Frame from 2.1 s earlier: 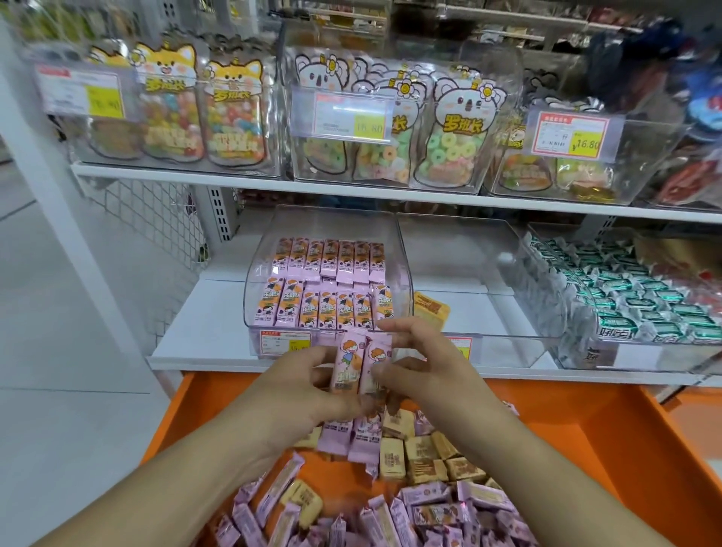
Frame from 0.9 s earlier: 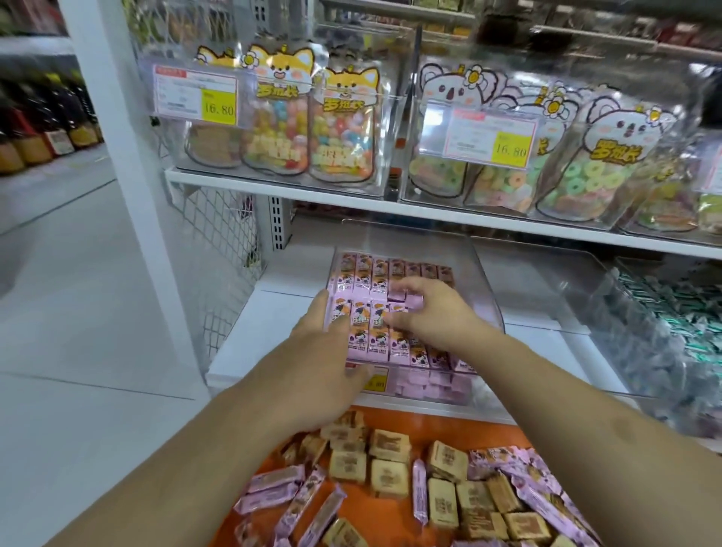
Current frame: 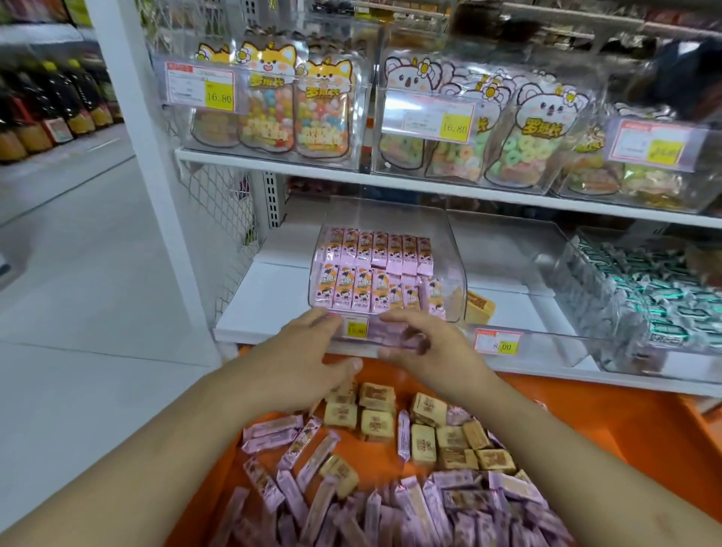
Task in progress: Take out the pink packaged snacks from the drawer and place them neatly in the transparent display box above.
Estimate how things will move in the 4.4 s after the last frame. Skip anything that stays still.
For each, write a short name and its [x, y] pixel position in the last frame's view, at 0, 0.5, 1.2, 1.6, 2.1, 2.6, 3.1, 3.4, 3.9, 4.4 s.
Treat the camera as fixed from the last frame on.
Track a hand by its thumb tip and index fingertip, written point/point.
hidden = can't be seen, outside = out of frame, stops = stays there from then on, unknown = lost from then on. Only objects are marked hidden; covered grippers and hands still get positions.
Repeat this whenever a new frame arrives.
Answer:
pink snack bar: hidden hidden [323, 494] [401, 411] [400, 411] [400, 398] [409, 378] [422, 332] [404, 284] [401, 297]
pink snack bar: hidden hidden [407, 506] [444, 418] [435, 412] [431, 411] [439, 397] [447, 345] [422, 289] [420, 299]
left hand: [365, 358]/[349, 309] [348, 482]/[340, 459] [332, 476]/[332, 448] [405, 390]/[410, 363] [419, 372]/[442, 382] [440, 390]/[431, 376] [439, 371]/[441, 354] [447, 338]/[435, 313] [401, 306]/[403, 268] [413, 318]/[414, 278]
right hand: [380, 350]/[379, 317] [395, 485]/[390, 454] [410, 492]/[411, 469] [444, 388]/[449, 376] [439, 335]/[455, 371] [438, 342]/[442, 360] [442, 354]/[443, 337] [447, 310]/[453, 306] [409, 262]/[420, 261] [411, 280]/[412, 253]

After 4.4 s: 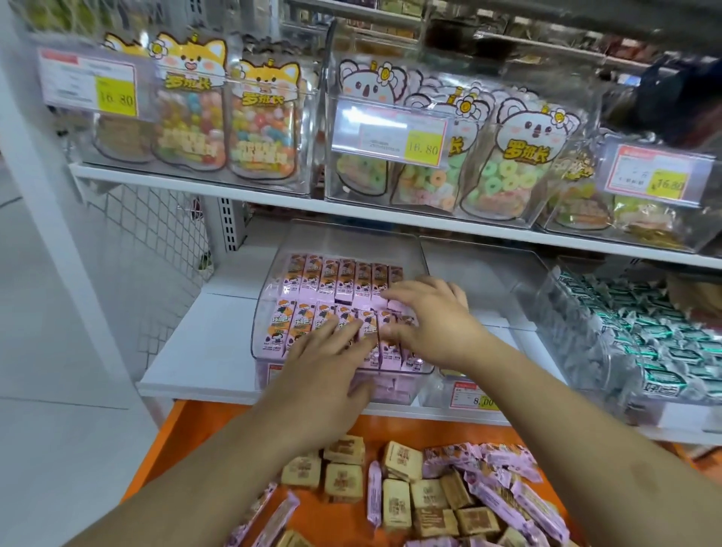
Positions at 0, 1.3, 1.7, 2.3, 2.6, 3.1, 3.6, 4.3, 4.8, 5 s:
pink snack bar: hidden hidden hidden outside outside [427, 475] [409, 437] [368, 433] [385, 463] [380, 453]
pink snack bar: hidden hidden hidden outside [490, 518] [486, 484] [450, 444] [447, 440] [422, 470] [413, 465]
left hand: [378, 371]/[380, 320] [395, 393]/[398, 340] [457, 526]/[460, 476] outside outside [424, 469]/[438, 472] [414, 434]/[442, 457] [393, 448]/[383, 416] [429, 444]/[412, 421] [418, 479]/[401, 421]
right hand: [376, 321]/[380, 287] [424, 389]/[410, 351] [485, 499]/[475, 491] outside/[476, 535] [499, 532]/[485, 524] [510, 474]/[480, 429] [480, 419]/[460, 383] [483, 415]/[474, 387] [455, 430]/[439, 409] [446, 426]/[432, 404]

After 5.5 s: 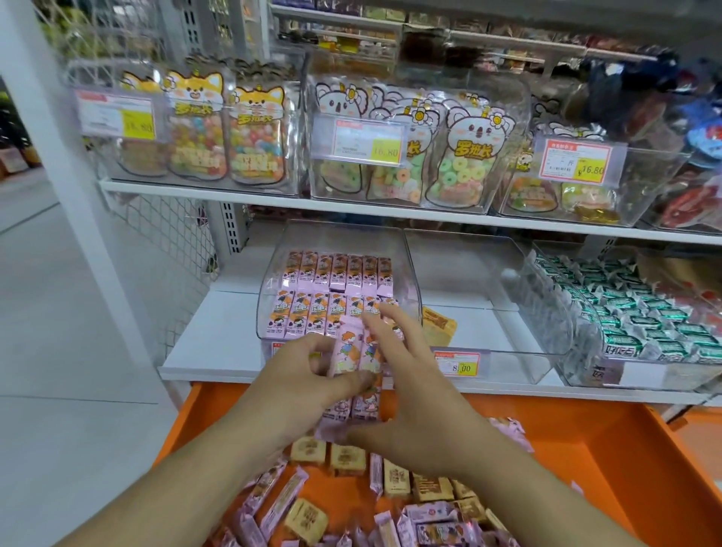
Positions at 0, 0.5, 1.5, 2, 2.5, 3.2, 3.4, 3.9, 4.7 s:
pink snack bar: [344, 367] [324, 363] [291, 264] stops
pink snack bar: [369, 367] [350, 365] [308, 259] stops
pink snack bar: hidden hidden hidden hidden hidden hidden hidden [258, 546] [299, 444]
pink snack bar: hidden hidden hidden hidden hidden hidden hidden outside [348, 460]
left hand: [374, 375]/[349, 350] [351, 367]/[328, 351] [255, 314]/[255, 253] [258, 318]/[254, 253] [261, 317]/[262, 258] [282, 467]/[276, 416] [272, 528]/[274, 465] outside/[265, 507] [300, 458]/[281, 439]
right hand: [326, 441]/[359, 306] [307, 428]/[329, 312] [288, 281]/[294, 235] [288, 272]/[300, 232] [287, 269]/[302, 231] [316, 471]/[313, 432] [334, 528]/[332, 483] outside/[346, 539] [357, 446]/[354, 425]

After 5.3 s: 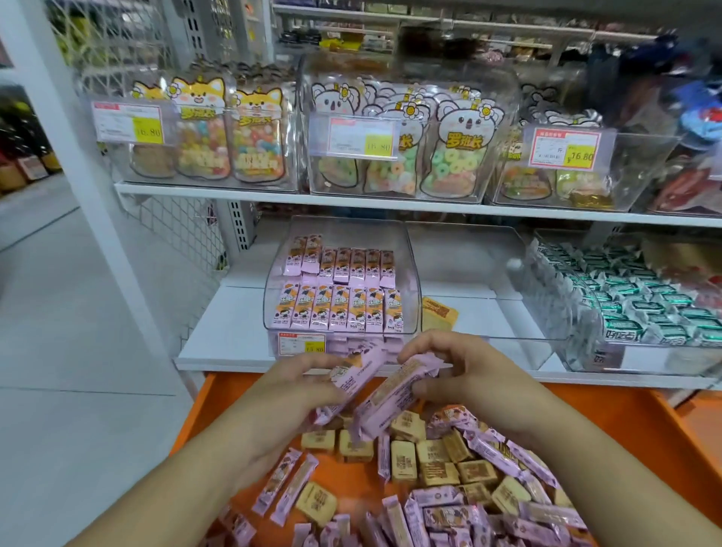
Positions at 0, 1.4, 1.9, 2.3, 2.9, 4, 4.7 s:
pink snack bar: [352, 380] [352, 394] [350, 384] [339, 285] [324, 272] [326, 255] [327, 256]
pink snack bar: [394, 397] [379, 400] [375, 384] [360, 284] [341, 271] [341, 256] [342, 257]
left hand: [352, 399]/[351, 362] [367, 381]/[361, 368] [380, 397]/[373, 370] [336, 350]/[319, 283] [327, 369]/[317, 304] [329, 368]/[319, 305] [335, 384]/[320, 316]
right hand: [418, 389]/[407, 365] [365, 356]/[379, 368] [361, 362]/[367, 330] [344, 261]/[357, 244] [324, 255]/[346, 231] [325, 264]/[335, 239] [342, 300]/[351, 270]

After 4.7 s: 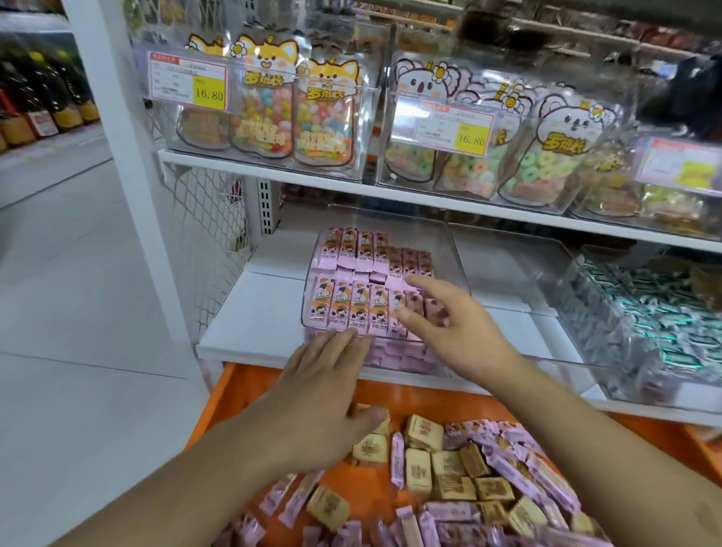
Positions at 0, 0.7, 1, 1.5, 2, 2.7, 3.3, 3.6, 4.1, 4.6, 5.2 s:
pink snack bar: hidden hidden [358, 546] [379, 486] [379, 455] [402, 398] [411, 370] [411, 318] [413, 257] [398, 267] [396, 257]
pink snack bar: hidden [414, 538] outside [433, 475] [477, 447] [448, 412] [443, 380] [438, 322] [435, 255] [416, 265] [414, 259]
left hand: [389, 403]/[372, 323] outside/[365, 532] outside [391, 466]/[382, 449] [419, 419]/[422, 435] [425, 410]/[416, 354] [444, 381]/[416, 330] [451, 326]/[416, 291] [420, 286]/[409, 256] [406, 267]/[410, 251] [405, 273]/[408, 242]
right hand: [397, 308]/[405, 273] [419, 542]/[406, 508] outside/[403, 502] [431, 483]/[426, 434] [490, 443]/[450, 396] [453, 379]/[450, 365] [443, 365]/[469, 315] [421, 357]/[430, 303] [428, 266]/[428, 234] [416, 265]/[416, 252] [412, 269]/[413, 236]

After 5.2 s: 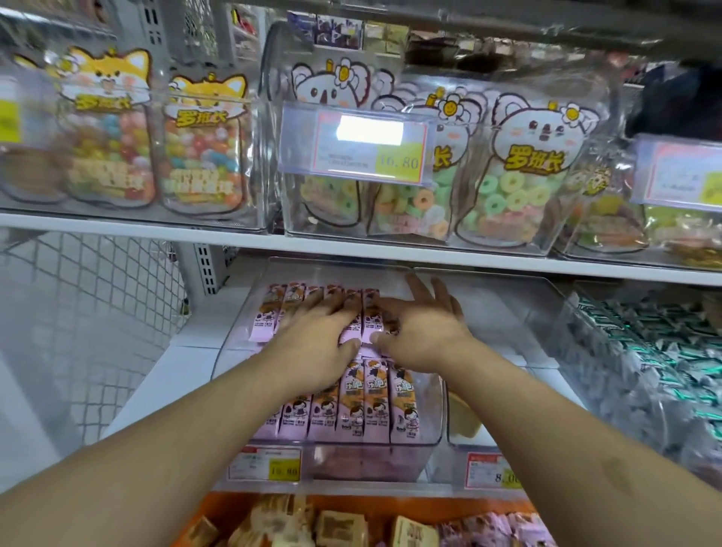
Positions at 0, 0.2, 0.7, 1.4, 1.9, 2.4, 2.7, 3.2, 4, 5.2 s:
pink snack bar: hidden hidden hidden outside outside outside outside outside [389, 507] [399, 318]
pink snack bar: hidden hidden hidden outside outside outside outside outside [449, 521] [457, 447]
left hand: [360, 337]/[363, 296] [360, 343]/[362, 304] outside outside outside outside outside outside/[408, 521] [429, 518]/[401, 412] [401, 336]/[398, 308]
right hand: [368, 330]/[368, 288] [371, 341]/[373, 290] outside/[446, 545] outside outside outside outside/[425, 532] [413, 532]/[441, 476] [445, 474]/[451, 423] [458, 414]/[466, 389]

